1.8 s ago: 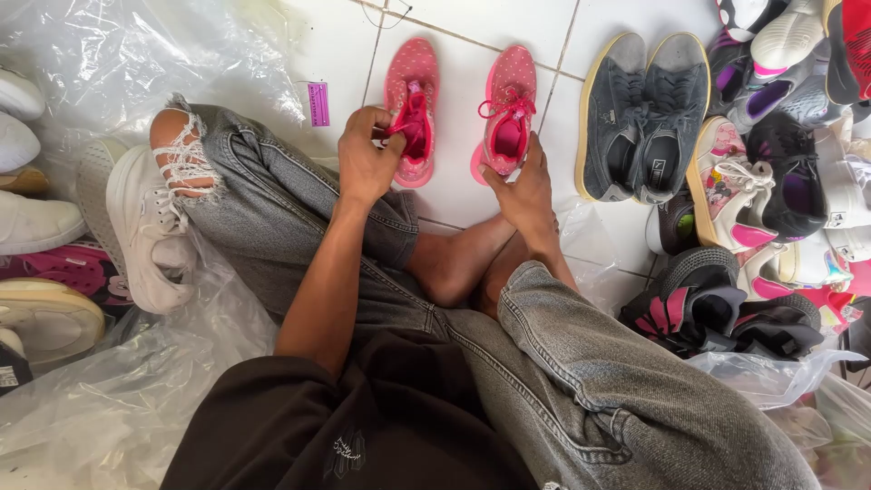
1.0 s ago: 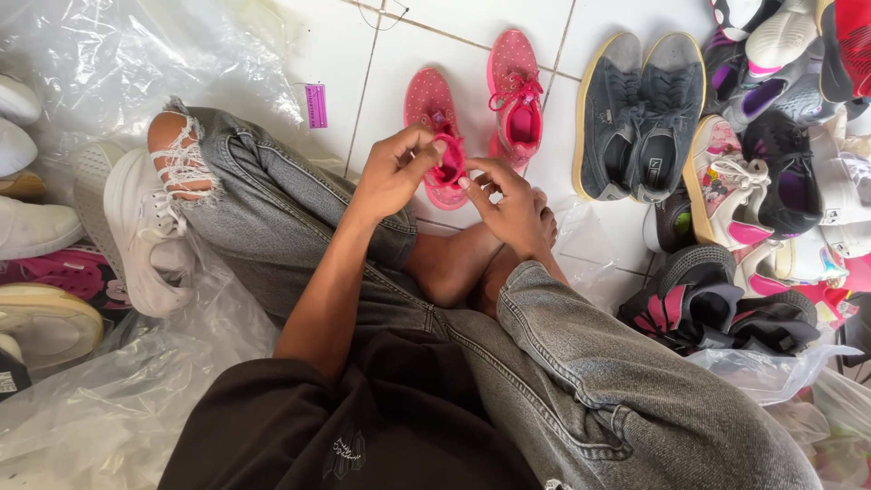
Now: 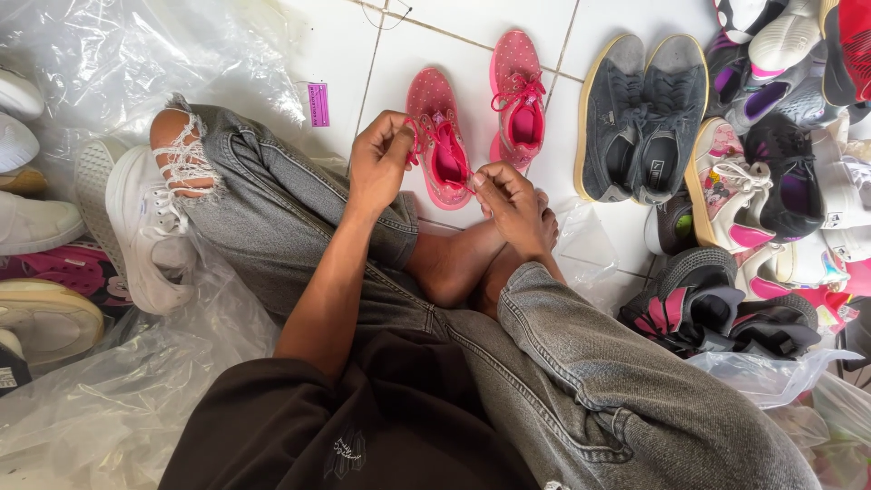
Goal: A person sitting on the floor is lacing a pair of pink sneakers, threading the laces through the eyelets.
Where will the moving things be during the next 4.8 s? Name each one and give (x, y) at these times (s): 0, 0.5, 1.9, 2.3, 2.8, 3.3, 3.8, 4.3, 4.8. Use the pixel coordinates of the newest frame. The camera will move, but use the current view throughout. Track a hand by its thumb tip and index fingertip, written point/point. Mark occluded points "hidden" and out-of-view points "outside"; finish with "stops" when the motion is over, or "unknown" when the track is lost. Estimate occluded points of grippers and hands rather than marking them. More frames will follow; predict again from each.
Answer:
pink dotted sneaker: (438, 136) (438, 136) (449, 152) (441, 156) (459, 135) stops
pink shoelace: (435, 150) (432, 162) (444, 146) (433, 159) (413, 177) (428, 171) (436, 164) stops
left hand: (408, 134)/(417, 138) (389, 138)/(388, 99) (425, 151)/(438, 151) (397, 151)/(399, 152) (401, 150)/(414, 149) (421, 167)/(434, 167) (435, 163)/(439, 161) (439, 159)/(444, 158) (437, 160)/(446, 158)
right hand: (479, 177)/(478, 184) (467, 184)/(462, 187) (473, 172)/(491, 147) (444, 190)/(460, 181) (466, 180)/(481, 157) (463, 180)/(460, 161) stops

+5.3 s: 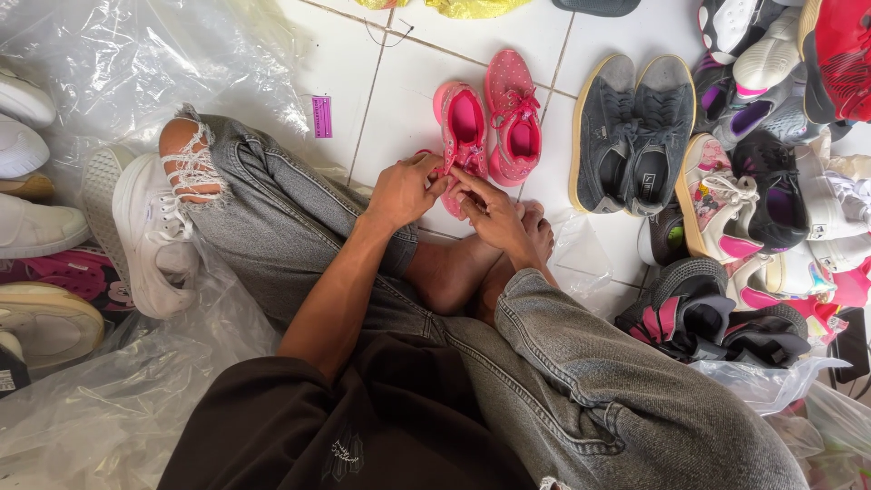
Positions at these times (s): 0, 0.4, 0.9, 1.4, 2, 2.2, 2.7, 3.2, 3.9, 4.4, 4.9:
pink shoelace: (450, 163) (452, 161) (447, 163) (456, 159) (457, 157) (458, 157) (459, 155) (460, 155) (467, 158) (470, 159) (460, 154)
left hand: (450, 178)/(444, 167) (444, 175)/(445, 168) (431, 170)/(434, 161) (453, 177)/(460, 176) (444, 174)/(440, 185) (442, 173)/(437, 185) (452, 172)/(450, 178) (456, 174)/(452, 186) (469, 167)/(460, 169) (470, 170)/(461, 168) (464, 173)/(462, 167)
right hand: (461, 195)/(450, 168) (456, 178)/(448, 170) (465, 184)/(462, 180) (471, 183)/(468, 176) (467, 179)/(473, 167) (462, 181)/(472, 167) (465, 179)/(472, 168) (471, 174)/(470, 171) (488, 171)/(483, 169) (498, 166)/(493, 166) (495, 165)/(493, 166)

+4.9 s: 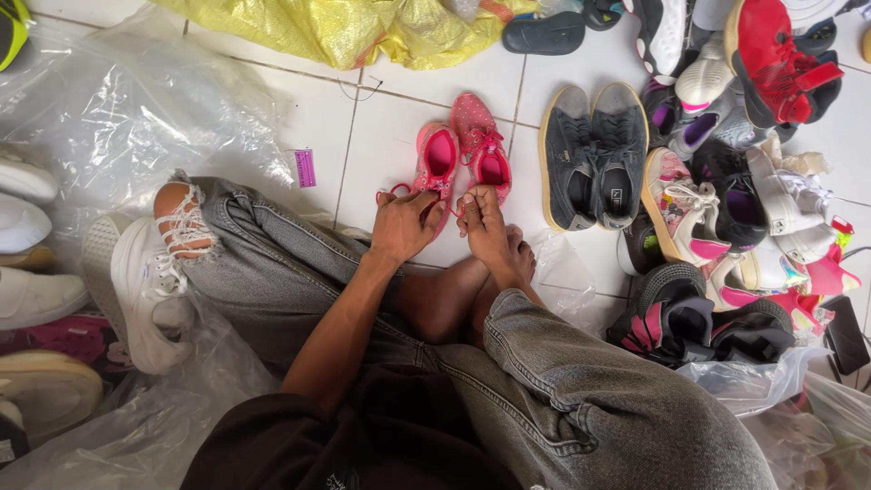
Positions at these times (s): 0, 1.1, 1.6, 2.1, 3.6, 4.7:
pink shoelace: (435, 189) (405, 201) (406, 201) (406, 201) (433, 195) (435, 194)
left hand: (440, 206)/(439, 200) (67, 207)/(72, 195) unknown
right hand: (469, 196)/(468, 197) (465, 198)/(465, 202) (467, 199)/(465, 197) (453, 205)/(455, 202) (461, 202)/(465, 206) (470, 200)/(469, 208)

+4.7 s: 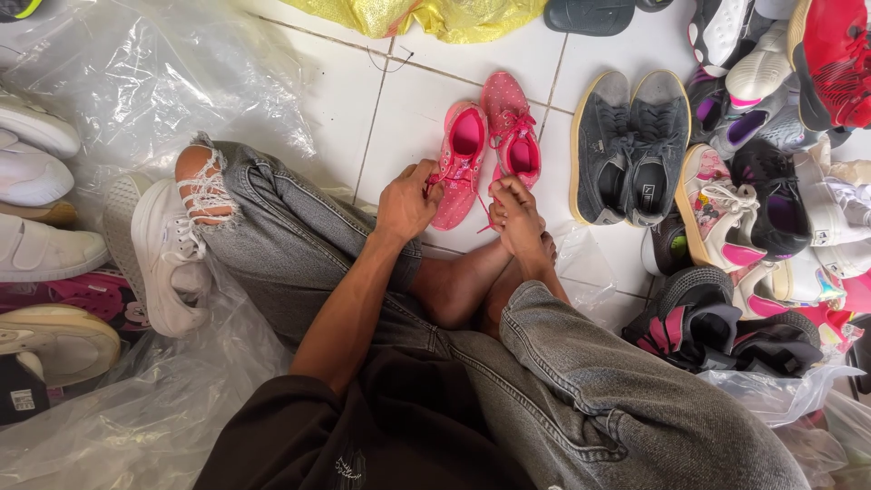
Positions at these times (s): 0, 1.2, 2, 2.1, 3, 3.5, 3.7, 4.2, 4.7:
pink shoelace: (459, 178) (446, 184) (459, 187) (459, 187) (473, 197) (484, 186) (479, 191) (492, 199) (476, 172)
left hand: (437, 183)/(435, 173) (412, 154)/(418, 144) (451, 196)/(440, 176) (451, 196)/(440, 175) (442, 182)/(436, 167) (474, 190)/(510, 173) (457, 200)/(499, 161) (486, 191)/(499, 186) (457, 161)/(464, 164)
right hand: (494, 187)/(493, 195) (482, 205)/(487, 218) (493, 187)/(498, 201) (491, 187)/(495, 202) (496, 189)/(498, 195) (509, 170)/(507, 179) (519, 176)/(505, 188) (507, 188)/(500, 207) (530, 186)/(519, 176)

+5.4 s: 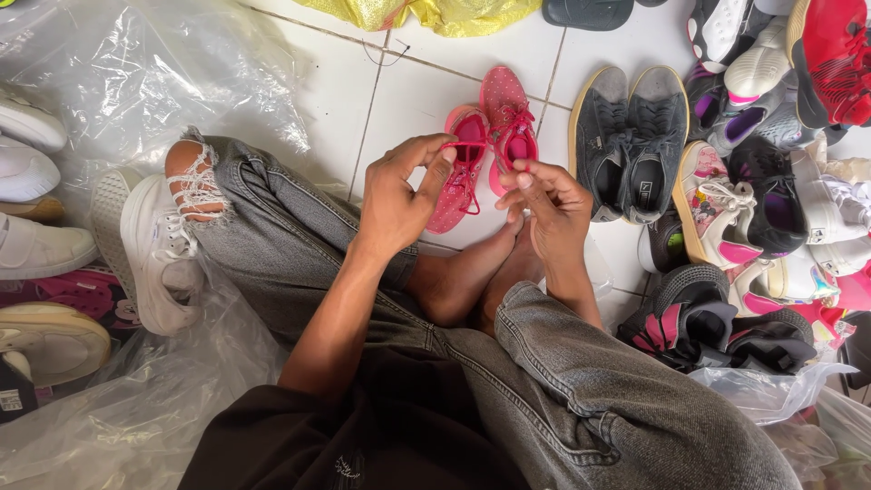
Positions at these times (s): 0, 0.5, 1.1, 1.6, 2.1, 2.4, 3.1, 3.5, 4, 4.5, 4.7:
pink shoelace: (472, 157) (484, 170) (496, 178) (492, 176) (489, 188) (481, 200) (479, 201) (475, 179) (464, 162) (467, 161) (471, 175)
left hand: (449, 150)/(459, 143) (484, 182)/(496, 173) (483, 192)/(496, 188) (493, 188)/(495, 191) (489, 195)/(487, 190) (486, 186)/(494, 182) (488, 184)/(495, 176) (473, 151)/(478, 141) (412, 108)/(414, 101) (413, 137)/(412, 124) (436, 180)/(446, 162)
right hand: (522, 179)/(518, 162) (520, 173)/(509, 168) (518, 176)/(510, 171) (504, 179)/(499, 175) (501, 188)/(497, 194) (491, 196)/(492, 206) (493, 193)/(485, 200) (489, 190)/(477, 193) (490, 188)/(477, 188) (496, 174)/(484, 178) (499, 171)/(487, 174)

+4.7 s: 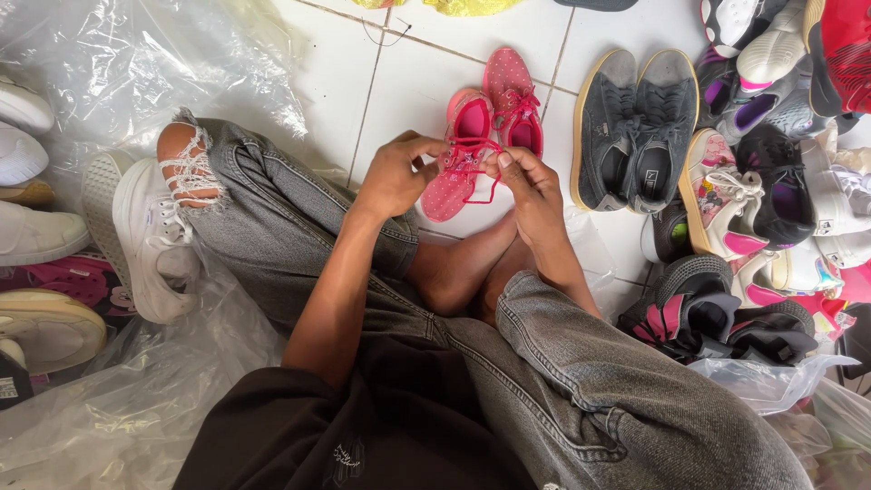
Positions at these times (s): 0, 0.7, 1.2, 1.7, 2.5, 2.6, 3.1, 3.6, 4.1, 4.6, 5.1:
pink shoelace: (474, 161) (469, 163) (470, 166) (479, 179) (467, 146) (470, 154) (460, 148) (464, 154) (465, 157) (464, 153) (457, 154)
left hand: (437, 166)/(448, 147) (434, 167)/(433, 164) (461, 176)/(476, 157) (476, 170)/(489, 156) (437, 128)/(441, 117) (445, 154)/(451, 138) (451, 179)/(457, 175) (452, 186)/(467, 171) (448, 178)/(458, 173) (457, 181)/(459, 172) (456, 180)/(448, 158)
right hand: (503, 157)/(490, 160) (500, 157)/(484, 161) (492, 175)/(478, 177) (490, 170)/(478, 180) (481, 166)/(472, 164) (485, 162)/(476, 160) (486, 159)/(472, 158) (480, 170)/(467, 168) (488, 168)/(475, 167) (491, 161)/(481, 154) (478, 163)/(471, 145)

